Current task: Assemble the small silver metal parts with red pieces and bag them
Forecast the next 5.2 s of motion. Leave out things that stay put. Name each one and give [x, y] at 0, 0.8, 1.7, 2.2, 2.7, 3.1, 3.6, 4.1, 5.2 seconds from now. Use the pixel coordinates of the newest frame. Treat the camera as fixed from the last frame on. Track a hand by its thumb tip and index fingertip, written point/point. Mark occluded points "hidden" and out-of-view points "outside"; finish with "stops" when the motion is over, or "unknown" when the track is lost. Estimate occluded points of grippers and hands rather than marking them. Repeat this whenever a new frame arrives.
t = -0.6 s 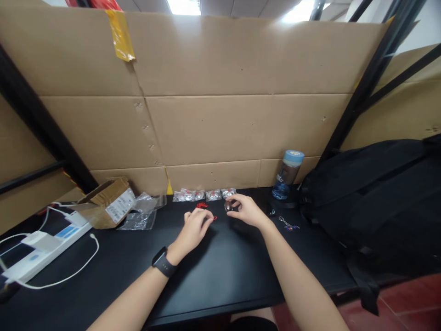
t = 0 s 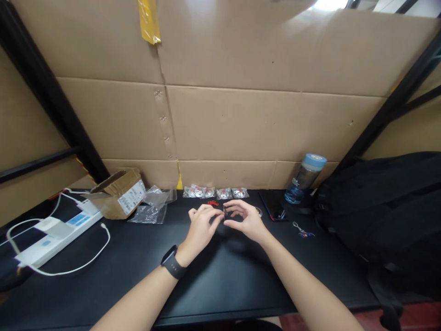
round silver metal disc: [226, 212] [224, 215] [223, 215] [222, 214] [221, 217] [222, 216] [221, 215] [227, 224] [226, 231]
small red piece: [222, 214] [219, 214] hidden hidden [216, 216] [222, 216] [220, 214] hidden [226, 229]
left hand: [222, 216]/[223, 217] [219, 215]/[221, 215] [217, 215]/[220, 217] [218, 216]/[220, 219] [219, 217]/[219, 221] [218, 219]/[221, 220] [218, 215]/[219, 217] [228, 227]/[229, 220] [212, 211]/[212, 212]
right hand: [226, 225]/[226, 205] [223, 226]/[224, 207] [222, 225]/[222, 209] [221, 221]/[225, 210] [222, 230]/[223, 214] [221, 223]/[225, 212] [224, 217]/[223, 220] [228, 219]/[228, 222] [257, 214]/[254, 205]

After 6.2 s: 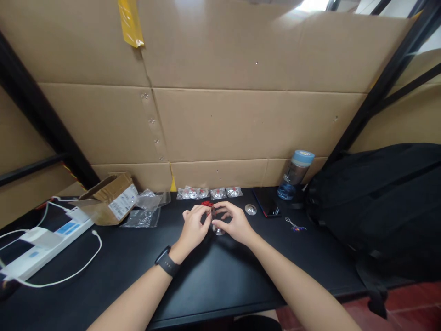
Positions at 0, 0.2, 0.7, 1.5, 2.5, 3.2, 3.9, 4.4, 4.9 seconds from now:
round silver metal disc: [219, 230] [219, 230] [219, 230] [221, 228] [213, 215] [216, 215] [222, 209] [238, 207] [234, 218]
round silver metal disc: [214, 214] [214, 213] [215, 215] [229, 216] [221, 210] [218, 216] [224, 209] [240, 206] [236, 217]
small red piece: [220, 228] [220, 228] [220, 228] [221, 226] [210, 215] [214, 215] [217, 210] hidden hidden
small red piece: [210, 212] [210, 212] [216, 215] hidden [224, 209] [220, 215] [227, 208] [242, 205] [234, 217]
small clear plastic bag: [148, 200] [148, 200] [148, 200] [148, 200] [148, 200] [148, 200] [147, 200] [220, 216] [219, 215]
left hand: [209, 216]/[212, 216] [210, 216]/[213, 215] [215, 216]/[216, 218] [221, 226]/[220, 215] [211, 214]/[213, 215] [214, 215]/[214, 216] [170, 200]/[170, 194] [224, 242]/[231, 226] [223, 243]/[232, 230]
right hand: [214, 223]/[214, 207] [213, 223]/[214, 208] [219, 217]/[217, 215] [232, 211]/[231, 213] [225, 209]/[225, 210] [219, 214]/[216, 208] [221, 215]/[220, 204] [234, 214]/[235, 205] [231, 228]/[234, 219]

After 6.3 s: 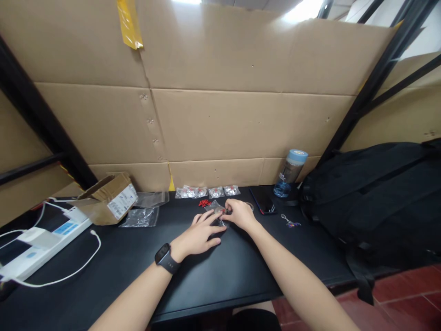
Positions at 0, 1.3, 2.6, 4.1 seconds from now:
round silver metal disc: [224, 212] [213, 212] [213, 213] hidden
round silver metal disc: [225, 211] [214, 212] [215, 213] hidden
small clear plastic bag: [218, 212] [214, 218] [214, 213] [190, 192]
left hand: [218, 241]/[227, 228] [208, 217]/[209, 216] [210, 217]/[209, 218] [199, 209]/[200, 208]
right hand: [222, 218]/[227, 211] [219, 219]/[219, 216] [219, 212]/[216, 214] [244, 213]/[240, 202]

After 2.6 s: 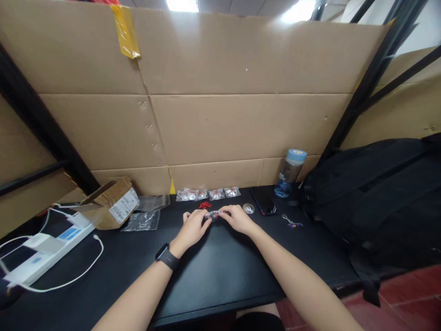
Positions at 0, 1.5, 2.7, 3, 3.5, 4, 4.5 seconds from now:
round silver metal disc: [248, 209] [245, 207] [224, 207] [215, 209] [211, 213] [213, 214] [218, 222]
small red piece: hidden hidden [207, 212] [210, 211] [209, 211] [212, 213] [217, 220]
small clear plastic bag: [214, 215] [191, 195] stops
left hand: [210, 220]/[209, 220] [199, 212]/[201, 210] [206, 212]/[205, 214] [210, 214]/[211, 210] [209, 215]/[212, 215] [211, 215]/[212, 216] [218, 225]/[221, 222]
right hand: [219, 214]/[216, 216] [245, 214]/[240, 203] [225, 214]/[223, 202] [217, 219]/[215, 203] [212, 224]/[212, 206] [217, 215]/[216, 217] [220, 220]/[221, 222]

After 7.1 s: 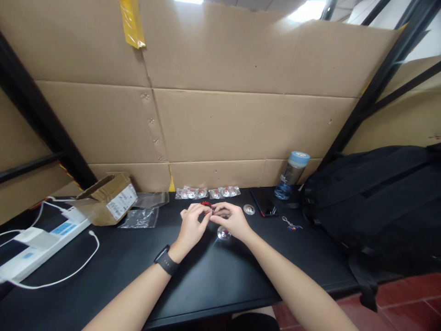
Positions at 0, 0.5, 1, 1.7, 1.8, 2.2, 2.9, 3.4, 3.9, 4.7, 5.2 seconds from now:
round silver metal disc: [223, 233] [223, 233] [223, 233] [223, 233] [223, 233] [223, 233] [223, 222] [217, 209] [214, 214] [213, 214] [222, 208]
round silver metal disc: [213, 212] [214, 213] [216, 216] [214, 216] [212, 216] [218, 218] [214, 220] [214, 209] [212, 214] [211, 214] [222, 209]
small red piece: [225, 233] [225, 233] [225, 233] [225, 233] [225, 233] [225, 233] [224, 220] [220, 208] [217, 214] hidden hidden
left hand: [210, 213]/[211, 215] [211, 214]/[212, 217] [215, 224]/[215, 212] [214, 223]/[216, 214] [214, 223]/[216, 214] [214, 219]/[216, 219] [212, 218]/[213, 220] [209, 210]/[208, 210] [212, 214]/[212, 213] [212, 216]/[212, 215] [170, 235]/[164, 224]
right hand: [212, 219]/[216, 214] [217, 214]/[215, 219] [218, 219]/[219, 223] [221, 219]/[222, 222] [223, 218]/[223, 221] [221, 220]/[219, 217] [226, 220]/[224, 221] [220, 209]/[220, 210] [217, 214]/[214, 205] [216, 212]/[212, 205] [222, 209]/[221, 199]

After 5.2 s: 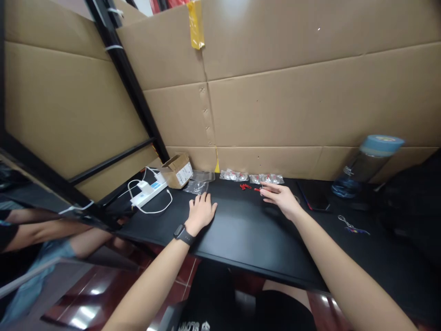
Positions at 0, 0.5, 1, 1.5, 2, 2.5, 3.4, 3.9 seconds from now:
round silver metal disc: [262, 190] [261, 199] [260, 208] [252, 208] hidden hidden [240, 203] [246, 199]
round silver metal disc: [261, 190] [258, 199] [257, 208] [250, 209] hidden hidden [239, 205] [244, 201]
small clear plastic bag: [196, 187] [245, 203] [248, 201] [246, 200] [245, 203] [245, 207] [240, 204] [245, 200]
left hand: [215, 204]/[211, 196] [241, 220]/[246, 212] [248, 222]/[253, 212] [248, 224]/[256, 216] [246, 224]/[252, 219] [241, 211]/[241, 204] [233, 211]/[239, 202] [237, 199]/[235, 200]
right hand: [261, 192]/[261, 184] [259, 205]/[259, 195] [257, 215]/[258, 211] [258, 210]/[252, 208] [247, 203]/[247, 195] [249, 206]/[246, 204] [246, 208]/[239, 203] [253, 201]/[250, 193]

